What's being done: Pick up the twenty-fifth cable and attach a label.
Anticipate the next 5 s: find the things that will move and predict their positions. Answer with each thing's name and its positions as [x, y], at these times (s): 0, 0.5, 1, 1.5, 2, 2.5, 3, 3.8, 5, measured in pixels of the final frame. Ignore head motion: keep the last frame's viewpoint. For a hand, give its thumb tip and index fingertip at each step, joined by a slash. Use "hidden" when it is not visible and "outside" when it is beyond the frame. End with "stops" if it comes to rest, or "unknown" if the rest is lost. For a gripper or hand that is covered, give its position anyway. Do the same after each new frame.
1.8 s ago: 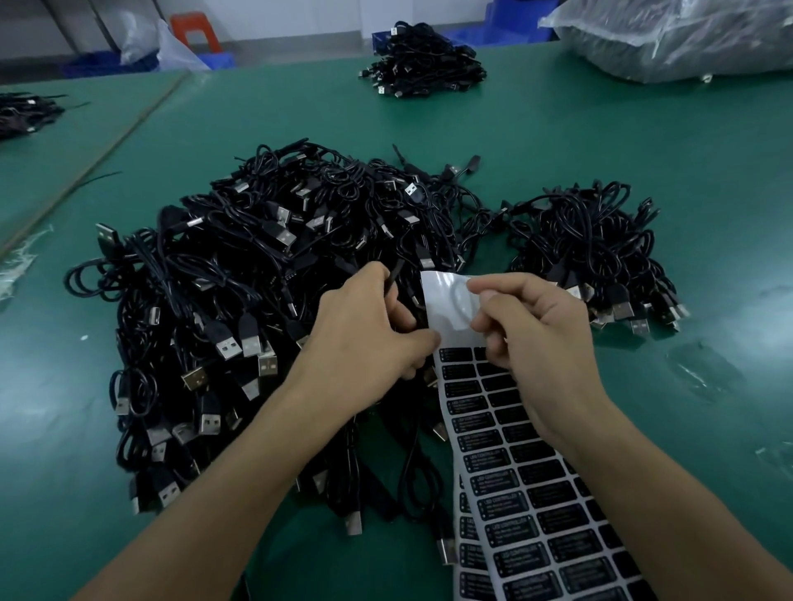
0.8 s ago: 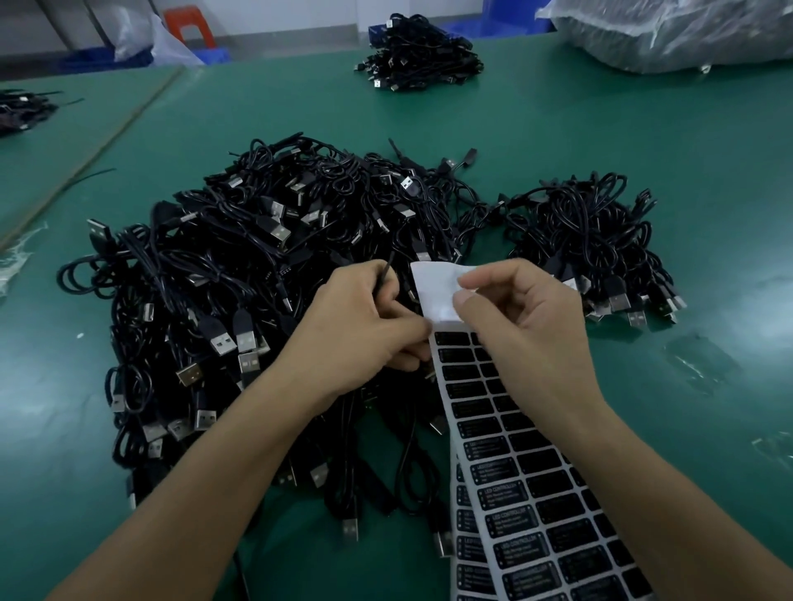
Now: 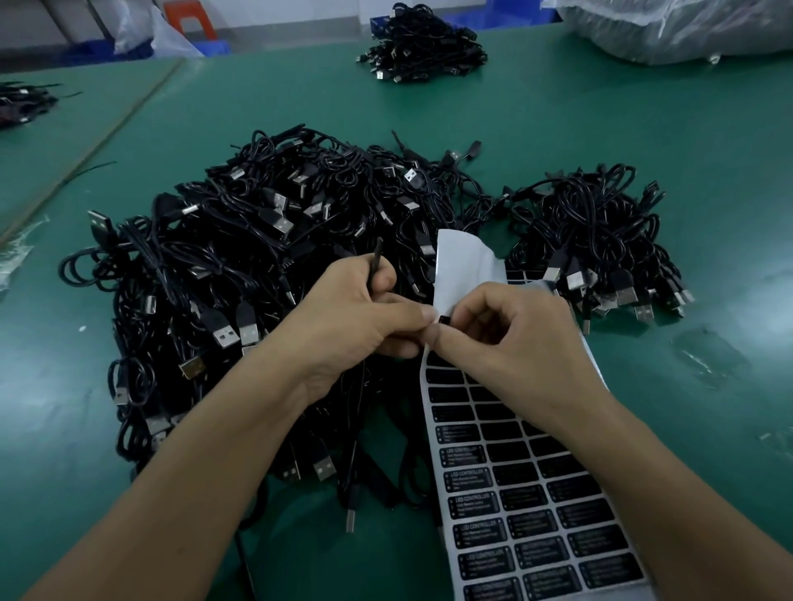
bundled black USB cable: [359, 403] [356, 403] [356, 402] [360, 399] [359, 401] [358, 404] [367, 403] [361, 402] [393, 404]
small black sticker label: [444, 322] [449, 329] [494, 260] [440, 279] [444, 298] [469, 285] [490, 215] [502, 231] [470, 270]
left hand: [434, 317]/[384, 287] [442, 316]/[385, 282] [416, 313]/[376, 287] [444, 287]/[388, 276] [444, 302]/[395, 288] [434, 248]/[426, 293] [451, 281]/[473, 286] [446, 284]/[451, 280] [462, 302]/[463, 288]
right hand: [421, 326]/[450, 340] [443, 305]/[446, 334] [506, 275]/[504, 304] [446, 297]/[452, 311] [465, 278]/[460, 288] [471, 276]/[471, 292] [475, 265]/[495, 216] [492, 252]/[499, 240] [464, 281]/[471, 273]

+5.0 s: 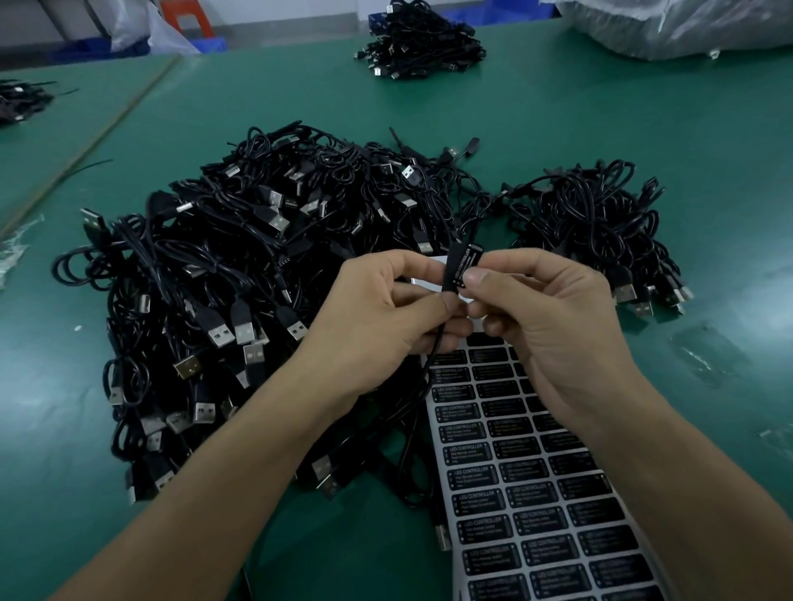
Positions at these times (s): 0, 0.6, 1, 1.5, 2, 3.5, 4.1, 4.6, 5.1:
bundled black USB cable: [390, 403] [391, 401] [390, 401] [393, 405] [402, 410] [409, 413] [408, 416] [406, 416] [399, 417]
small black sticker label: [467, 266] [461, 268] [459, 269] [458, 273] [452, 282] [457, 284] [457, 283] [457, 280] [463, 284]
left hand: [460, 300]/[461, 286] [459, 303]/[458, 283] [461, 300]/[460, 281] [462, 304]/[459, 291] [456, 311]/[456, 303] [464, 313]/[466, 307] [459, 315]/[465, 311] [459, 313]/[462, 309] [457, 320]/[463, 313]
right hand: [461, 278]/[468, 270] [463, 276]/[462, 271] [462, 276]/[461, 276] [461, 281]/[461, 280] [453, 286]/[456, 286] [456, 290]/[459, 290] [455, 291]/[461, 290] [450, 288]/[467, 287] [453, 276]/[460, 283]

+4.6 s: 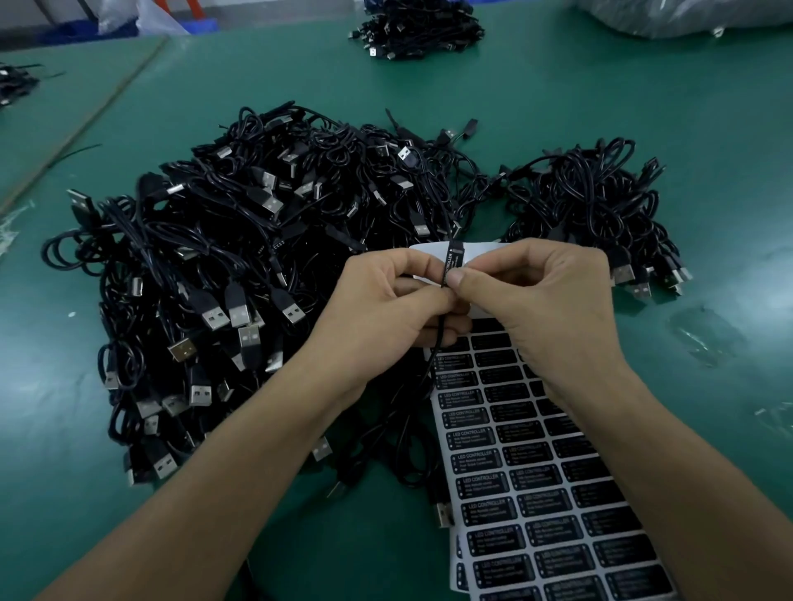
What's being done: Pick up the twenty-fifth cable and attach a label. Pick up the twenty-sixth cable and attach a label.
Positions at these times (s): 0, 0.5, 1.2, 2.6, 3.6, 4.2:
bundled black USB cable: [403, 399] [395, 400] [374, 391] [565, 260] hidden [584, 221]
left hand: [456, 296]/[459, 292] [454, 303]/[460, 296] [456, 269]/[453, 295] [361, 193]/[390, 225] [328, 197]/[350, 212] [395, 267]/[402, 257]
right hand: [447, 271]/[464, 270] [450, 258]/[457, 266] [464, 243]/[452, 295] [561, 188]/[549, 165] [494, 185]/[482, 202] [405, 226]/[434, 225]

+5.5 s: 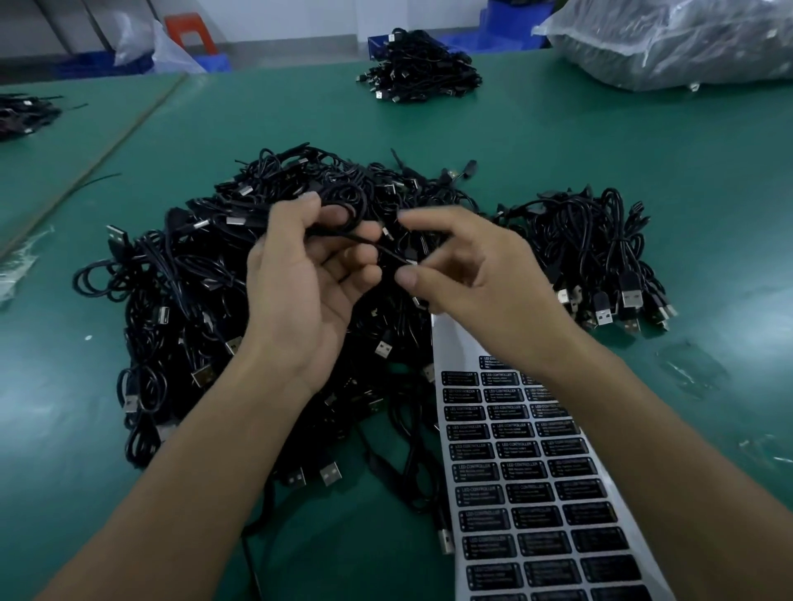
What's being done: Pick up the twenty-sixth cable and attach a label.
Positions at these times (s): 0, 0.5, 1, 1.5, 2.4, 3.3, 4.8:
white sheet of black labels: [523, 440] [523, 440] [523, 440] [520, 437] [518, 427] [504, 429] [532, 444]
bundled black USB cable: [353, 235] [399, 294] [442, 328] [412, 297] [404, 278] [401, 280] [447, 289]
small black sticker label: [496, 363] [496, 363] [496, 363] [496, 363] [473, 336] hidden [515, 281]
left hand: [313, 196]/[346, 218] [266, 177]/[363, 228] [480, 319]/[468, 366] [461, 327]/[409, 329] [449, 323]/[400, 304] [432, 328]/[396, 313] [447, 288]/[468, 324]
right hand: [402, 273]/[394, 234] [483, 319]/[483, 314] [479, 332]/[486, 331] [486, 331]/[505, 331] [450, 332]/[458, 342] [529, 300]/[521, 325] [509, 287]/[508, 300]

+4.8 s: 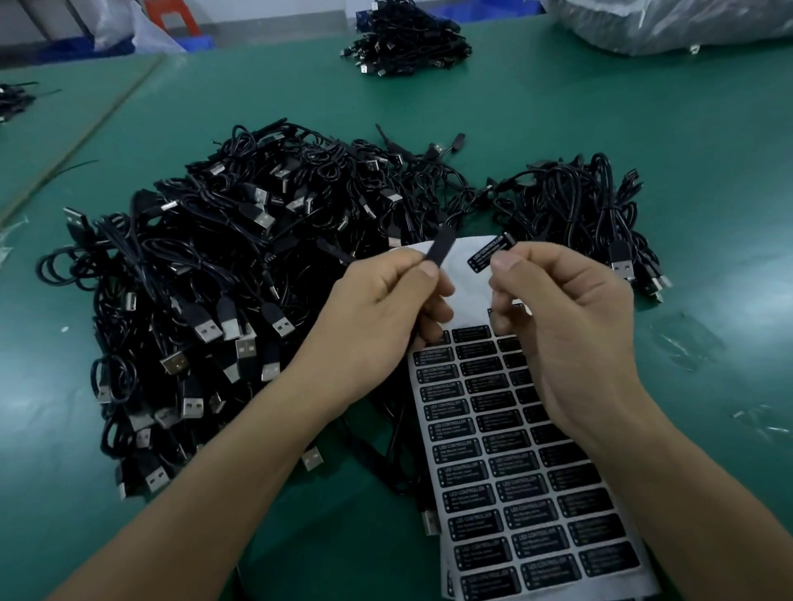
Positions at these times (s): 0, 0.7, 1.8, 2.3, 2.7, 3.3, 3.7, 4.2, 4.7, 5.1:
bundled black USB cable: [428, 266] [446, 301] [452, 296] [454, 295] [453, 297] [453, 292] [454, 292] [457, 285] [363, 306] [485, 236]
small black sticker label: [491, 252] [465, 273] [469, 273] [469, 275] [469, 276] [474, 275] [478, 274] [473, 272] [362, 168] [419, 111]
left hand: [428, 266]/[450, 302] [455, 299]/[485, 310] [457, 288]/[486, 313] [455, 293]/[484, 312] [459, 295]/[484, 314] [457, 292]/[480, 310] [461, 294]/[481, 313] [467, 274]/[473, 306] [368, 184]/[399, 208] [371, 201]/[381, 210]
right hand: [492, 261]/[490, 275] [469, 275]/[464, 284] [469, 279]/[470, 289] [471, 280]/[470, 290] [470, 282]/[472, 292] [464, 281]/[472, 294] [461, 273]/[483, 267] [496, 245]/[470, 297] [334, 376]/[355, 333] [487, 214]/[468, 244]

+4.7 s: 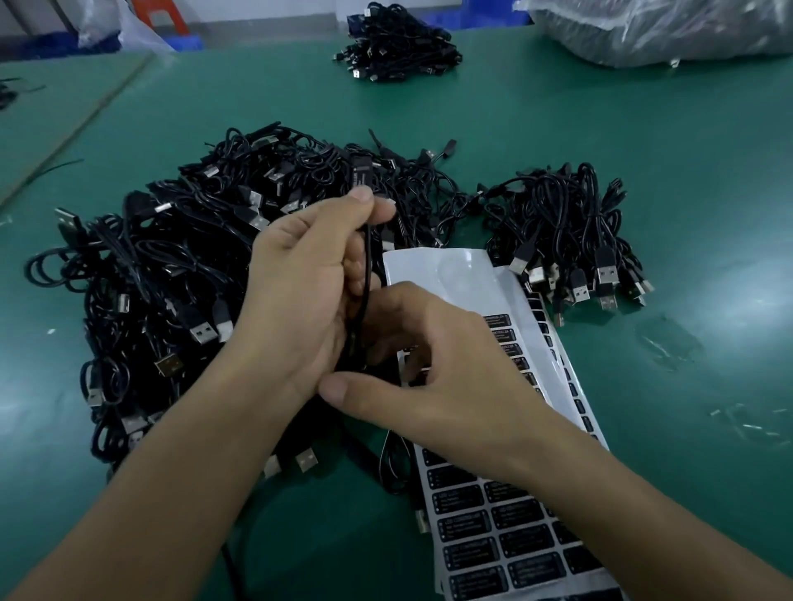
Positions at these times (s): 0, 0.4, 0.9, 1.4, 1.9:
bundled black USB cable: [359, 310] [477, 243] [579, 214] [572, 219] [552, 237]
small black sticker label: [362, 177] [417, 127] hidden hidden hidden
left hand: [364, 191]/[395, 215] [366, 207]/[377, 216] [372, 244]/[380, 255] [372, 257]/[379, 266] [379, 259]/[380, 271]
right hand: [331, 379]/[351, 336] [479, 221]/[461, 250] [572, 150]/[578, 142] [580, 166]/[580, 161] [520, 184]/[542, 196]

